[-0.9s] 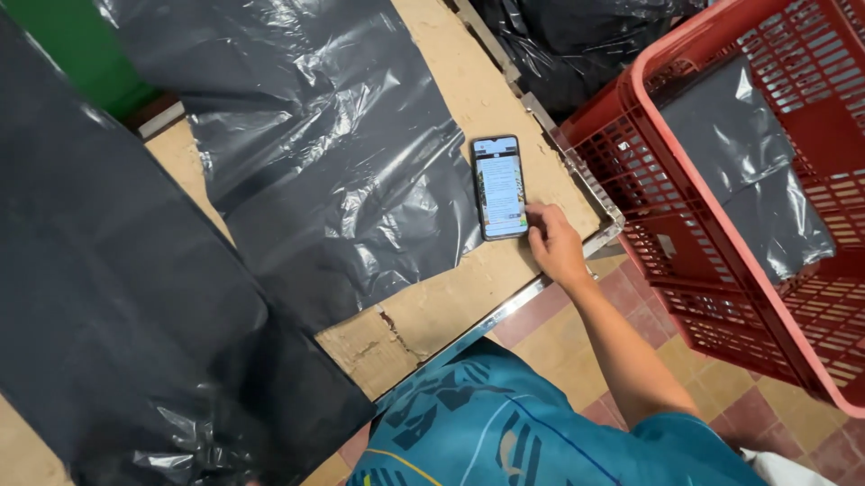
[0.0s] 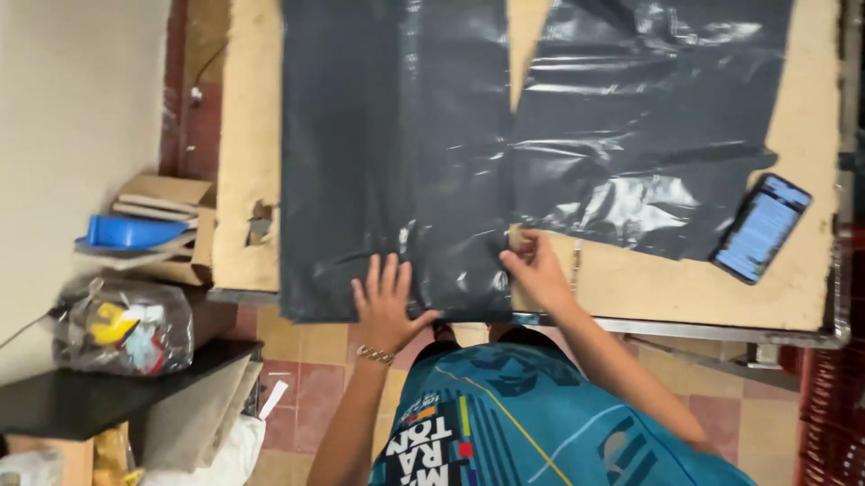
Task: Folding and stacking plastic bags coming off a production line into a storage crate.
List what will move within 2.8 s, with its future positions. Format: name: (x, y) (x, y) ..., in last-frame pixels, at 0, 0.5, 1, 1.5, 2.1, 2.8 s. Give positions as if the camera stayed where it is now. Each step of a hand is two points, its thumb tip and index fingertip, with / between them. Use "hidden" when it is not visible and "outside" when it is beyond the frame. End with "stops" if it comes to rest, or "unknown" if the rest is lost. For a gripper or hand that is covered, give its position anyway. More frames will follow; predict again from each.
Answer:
stack of dark gray plastic bags: (396, 135) (377, 164) (322, 337) (395, 159) (401, 147) (383, 192)
left hand: (441, 313)/(407, 265) (375, 322)/(360, 286) (183, 443)/(155, 440) (225, 91)/(243, 99) (299, 96)/(267, 84) (245, 132)/(312, 141)
right hand: (501, 256)/(520, 237) (455, 239)/(478, 200) (569, 413)/(552, 397) (481, 58)/(494, 61) (458, 40)/(488, 25) (477, 199)/(473, 191)

